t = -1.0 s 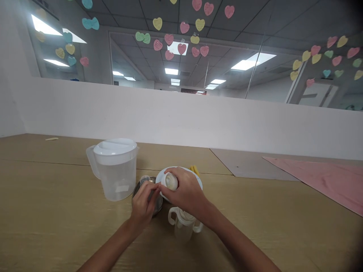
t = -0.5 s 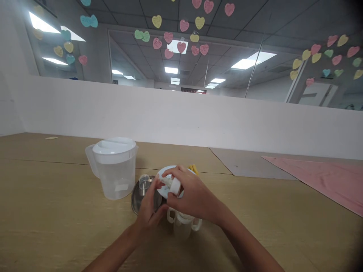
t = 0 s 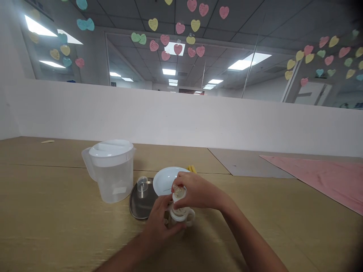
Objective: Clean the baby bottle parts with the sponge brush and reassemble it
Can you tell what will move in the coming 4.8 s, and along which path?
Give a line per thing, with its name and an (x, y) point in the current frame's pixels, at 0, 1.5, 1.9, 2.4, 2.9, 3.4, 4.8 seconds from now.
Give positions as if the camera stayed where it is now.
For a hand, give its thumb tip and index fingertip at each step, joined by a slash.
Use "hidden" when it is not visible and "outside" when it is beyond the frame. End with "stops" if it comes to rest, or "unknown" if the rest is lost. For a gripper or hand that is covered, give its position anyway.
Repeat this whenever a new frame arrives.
white bottle collar with nipple: (179, 196) (178, 207) (178, 207) (178, 207) (176, 209) stops
clear plastic bottle cap: (142, 187) (142, 187) (142, 187) (142, 187) (142, 187) (142, 187) (148, 193)
left hand: (182, 223)/(177, 198) (181, 222)/(180, 199) (181, 222)/(177, 199) (181, 222)/(178, 199) (180, 222)/(175, 198) (181, 222)/(172, 194) (152, 196)/(146, 195)
right hand: (176, 206)/(176, 196) (165, 193)/(182, 194) (176, 197)/(182, 199) (175, 194)/(175, 192) (170, 204)/(169, 181) (174, 204)/(175, 197) (165, 195)/(154, 174)

